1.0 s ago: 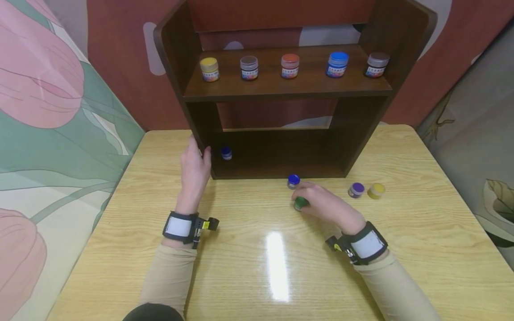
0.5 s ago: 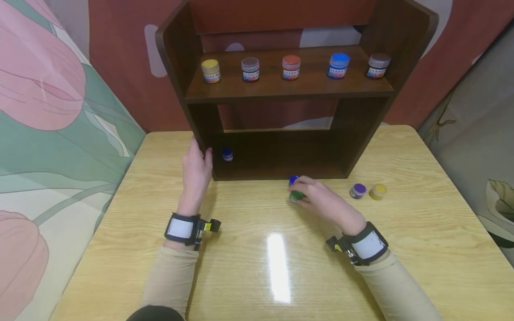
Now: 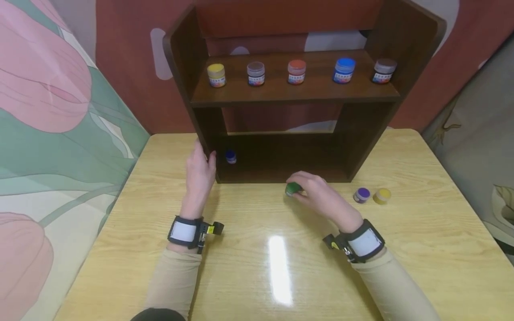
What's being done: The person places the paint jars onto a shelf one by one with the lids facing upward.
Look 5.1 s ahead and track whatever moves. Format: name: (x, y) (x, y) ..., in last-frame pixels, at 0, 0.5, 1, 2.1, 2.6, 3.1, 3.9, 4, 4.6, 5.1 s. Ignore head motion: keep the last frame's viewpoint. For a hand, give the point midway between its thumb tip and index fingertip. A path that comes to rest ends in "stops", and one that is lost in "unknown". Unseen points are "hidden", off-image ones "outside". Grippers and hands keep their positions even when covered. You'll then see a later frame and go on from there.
small paint jar with green lid: (292, 189) (282, 176) (268, 167) (251, 154) stops
right hand: (290, 190) (279, 176) (266, 166) (251, 154) (251, 155) (252, 156) (253, 156) (253, 155) (256, 147) (269, 160)

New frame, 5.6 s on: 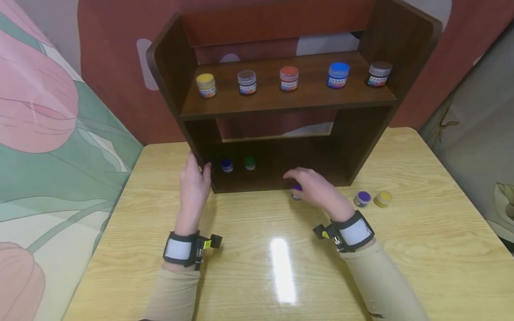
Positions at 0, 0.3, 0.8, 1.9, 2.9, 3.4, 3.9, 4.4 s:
right hand: (289, 185) (295, 190) (295, 195) (294, 188) (291, 194) stops

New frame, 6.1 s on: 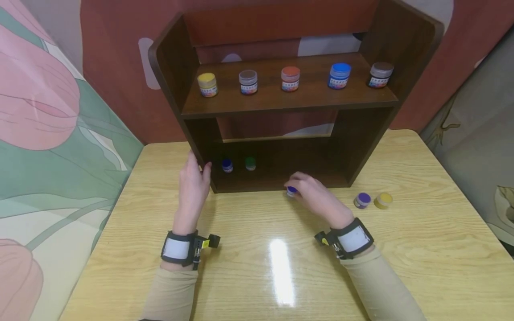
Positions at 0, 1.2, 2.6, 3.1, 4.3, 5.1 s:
small paint jar with dark blue lid: (292, 191) (290, 179) (276, 162) stops
right hand: (290, 191) (290, 176) (277, 161) (278, 162) (280, 161) (290, 164)

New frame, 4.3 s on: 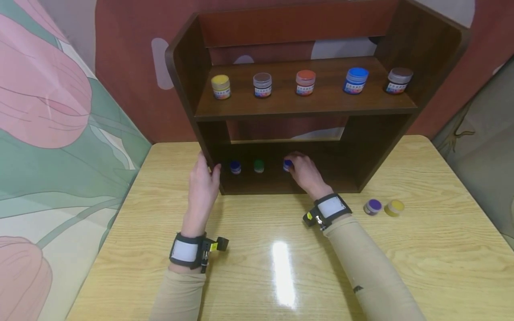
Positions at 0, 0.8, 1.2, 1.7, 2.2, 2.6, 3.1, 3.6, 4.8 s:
small paint jar with purple lid: (373, 207) (373, 207) (373, 207) (373, 207) (373, 207) (372, 205) (369, 199) (364, 202) (361, 202)
right hand: (289, 164) (300, 168) (315, 178) (350, 192) (370, 201) (372, 206) (369, 200) (365, 201) (357, 200)

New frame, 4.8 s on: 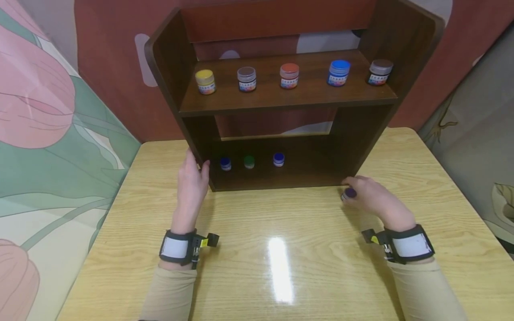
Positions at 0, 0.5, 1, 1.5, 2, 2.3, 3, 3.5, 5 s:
small paint jar with purple lid: (349, 194) (347, 194) (347, 192) (346, 189) (344, 181) (341, 179) (330, 172) (317, 164) (306, 158)
right hand: (345, 193) (345, 194) (345, 191) (345, 189) (343, 181) (339, 177) (331, 170) (319, 163) (307, 155)

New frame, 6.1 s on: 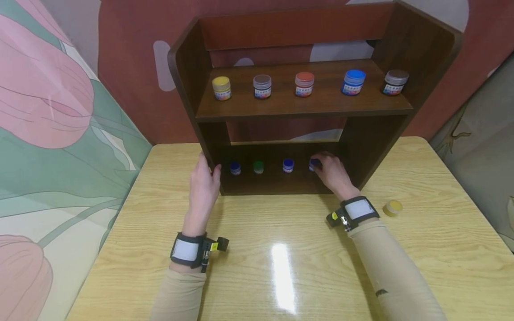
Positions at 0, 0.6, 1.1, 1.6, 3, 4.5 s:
small paint jar with yellow lid: (393, 208) (393, 208) hidden hidden (379, 209) (369, 201)
right hand: (314, 163) (319, 163) (340, 182) (371, 201) (381, 209) (366, 204)

